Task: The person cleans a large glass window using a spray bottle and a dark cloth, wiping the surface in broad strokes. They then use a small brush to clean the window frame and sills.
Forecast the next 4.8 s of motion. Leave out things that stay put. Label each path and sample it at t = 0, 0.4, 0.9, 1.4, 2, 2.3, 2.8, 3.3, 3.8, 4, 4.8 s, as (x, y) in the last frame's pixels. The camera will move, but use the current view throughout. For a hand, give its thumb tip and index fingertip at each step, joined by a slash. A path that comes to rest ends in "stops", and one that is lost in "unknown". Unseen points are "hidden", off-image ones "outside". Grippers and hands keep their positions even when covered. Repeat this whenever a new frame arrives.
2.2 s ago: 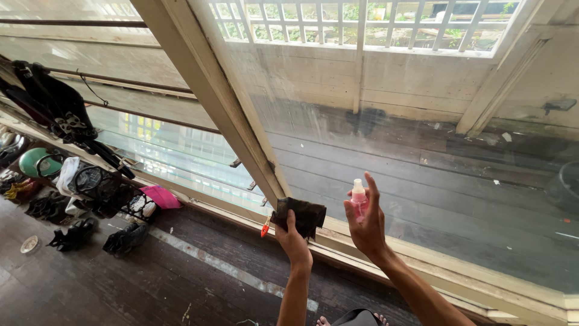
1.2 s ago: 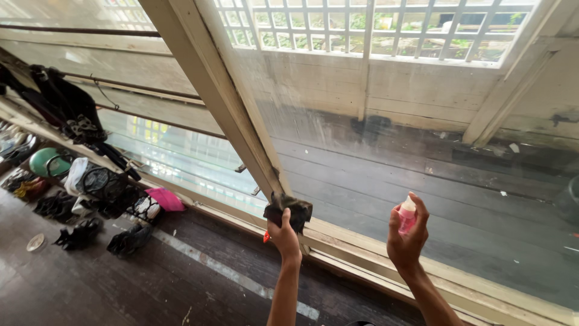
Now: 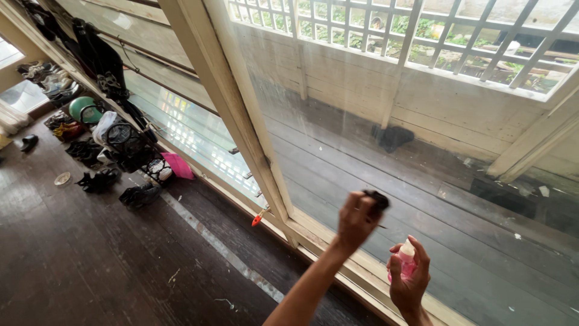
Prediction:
dark cloth: (375, 202) (272, 156) (371, 222) (276, 167) (327, 202) (284, 178) (364, 228) (292, 176) (295, 172) (274, 164) (270, 156)
left hand: (381, 208)/(374, 200) (276, 158)/(269, 154) (376, 228)/(367, 220) (280, 171)/(276, 167) (335, 202)/(326, 201) (290, 183)/(287, 177) (371, 231)/(363, 228) (298, 181)/(291, 178) (303, 177)/(297, 176) (279, 167)/(274, 163) (278, 159)/(275, 158)

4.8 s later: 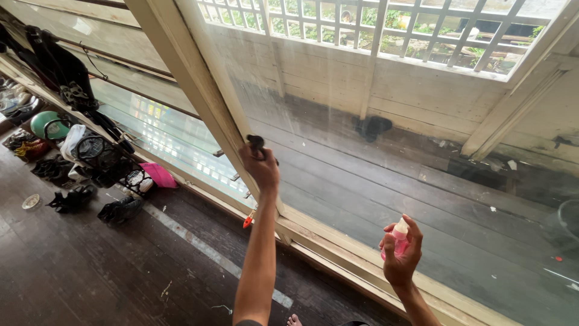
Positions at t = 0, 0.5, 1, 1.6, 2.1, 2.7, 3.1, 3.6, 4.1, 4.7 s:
dark cloth: (257, 147) (385, 189) (254, 135) (376, 189) (250, 139) (353, 195) (263, 152) (356, 197) (271, 165) (345, 210)
small pink spray bottle: (397, 241) (395, 240) (394, 241) (385, 236) (383, 238) (381, 234) (385, 236) (383, 233) (367, 234) (357, 229)
left hand: (266, 149)/(262, 149) (390, 198)/(380, 189) (263, 136)/(260, 137) (383, 198)/(372, 187) (259, 142)/(255, 139) (359, 201)/(349, 195) (266, 155)/(262, 152) (357, 203)/(350, 196) (275, 167)/(269, 162) (344, 214)/(338, 206)
right hand: (387, 234)/(403, 216) (385, 234)/(401, 217) (384, 234)/(398, 216) (376, 230)/(390, 213) (373, 232)/(388, 215) (371, 228)/(386, 211) (375, 230)/(390, 213) (373, 228)/(389, 212) (359, 229)/(372, 212) (349, 224)/(366, 209)

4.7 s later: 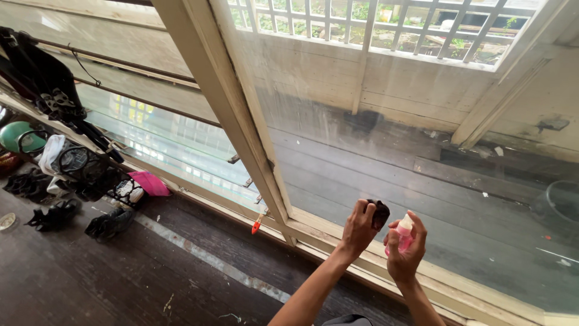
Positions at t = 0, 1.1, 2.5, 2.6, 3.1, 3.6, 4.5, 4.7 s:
dark cloth: (379, 214) (379, 220) (291, 156) (286, 140) (295, 178) (290, 150) (289, 178) (284, 131)
small pink spray bottle: (402, 235) (399, 245) (401, 224) (396, 221) (362, 207) (350, 207) (355, 214) (354, 211)
left hand: (378, 218)/(372, 211) (375, 223)/(374, 214) (298, 158)/(290, 154) (292, 145)/(285, 139) (303, 178)/(294, 173) (301, 153)/(287, 148) (294, 180)/(286, 174) (293, 139)/(278, 128)
right hand: (391, 231)/(408, 214) (389, 238)/(408, 223) (391, 220)/(405, 201) (385, 219)/(399, 200) (352, 203)/(365, 185) (340, 203)/(354, 184) (345, 208)/(358, 190) (343, 207)/(357, 189)

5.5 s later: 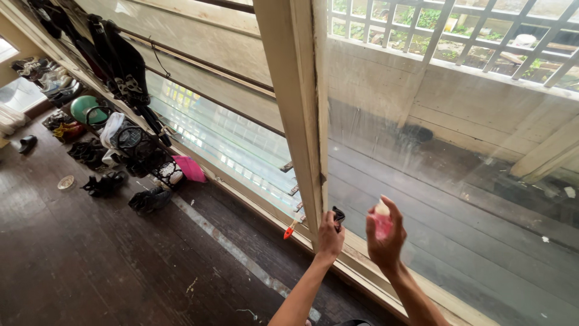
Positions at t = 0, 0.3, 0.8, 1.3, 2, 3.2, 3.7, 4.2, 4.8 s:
dark cloth: (337, 217) (319, 228) (307, 238) (297, 236) (337, 222) (342, 191) (341, 130) (341, 129) (338, 136)
small pink spray bottle: (382, 222) (354, 192) (352, 174) (342, 229) (383, 242) (385, 241) (389, 242) stops
left hand: (340, 223)/(336, 215) (323, 229)/(320, 225) (310, 235)/(307, 234) (296, 227)/(292, 226) (334, 213)/(328, 211) (348, 195)/(342, 188) (355, 136)/(339, 123) (365, 156)/(338, 128) (349, 145)/(333, 133)
right hand: (370, 215)/(386, 198) (343, 185)/(356, 169) (342, 163)/(357, 150) (335, 223)/(343, 210) (373, 236)/(386, 221) (374, 236)/(387, 219) (377, 237)/(390, 220) (382, 237)/(396, 222) (382, 238)/(395, 222)

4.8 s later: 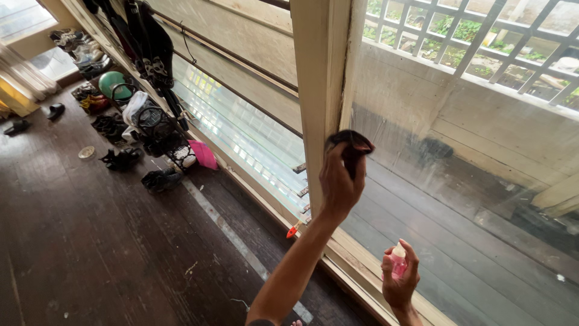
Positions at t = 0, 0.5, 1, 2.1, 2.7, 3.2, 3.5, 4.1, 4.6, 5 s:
dark cloth: (351, 147) (351, 112) (339, 197) (343, 194) (339, 225) (350, 177) (355, 144) (344, 211) (346, 190) (362, 99)
left hand: (361, 157)/(347, 144) (359, 121)/(347, 110) (343, 204)/(337, 193) (347, 202)/(339, 191) (337, 216)/(328, 213) (341, 167)/(335, 160) (349, 134)/(338, 128) (348, 206)/(338, 203) (357, 187)/(346, 184) (372, 110)/(361, 98)

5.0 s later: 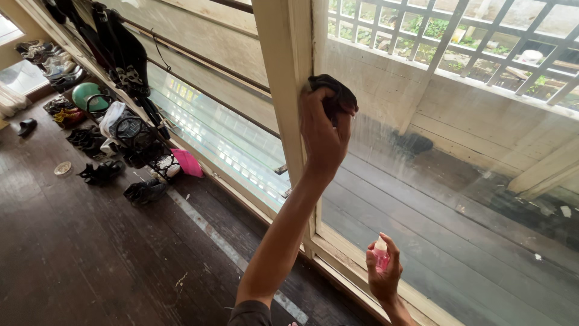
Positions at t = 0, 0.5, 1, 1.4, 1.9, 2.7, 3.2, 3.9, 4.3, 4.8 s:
dark cloth: (334, 95) (329, 191) (335, 151) (337, 124) (328, 196) (337, 153) (322, 208) (321, 178) (329, 151) (325, 207)
small pink spray bottle: (380, 256) (382, 250) (380, 253) (379, 253) (379, 258) (384, 263) (385, 265) (349, 271) (354, 277) (371, 291)
left hand: (344, 105)/(333, 94) (342, 196)/(326, 186) (349, 156)/(331, 145) (348, 131)/(332, 120) (336, 202)/(326, 194) (350, 160)/(332, 146) (330, 212)/(320, 203) (334, 180)/(319, 170) (337, 160)/(325, 146) (337, 210)/(323, 200)
right hand: (369, 251)/(383, 235) (371, 246)/(385, 229) (369, 248)/(382, 232) (367, 249)/(382, 233) (367, 252)/(382, 235) (372, 257)/(388, 241) (374, 259)/(390, 244) (340, 262)/(356, 250) (346, 269)/(361, 256) (361, 284)/(376, 269)

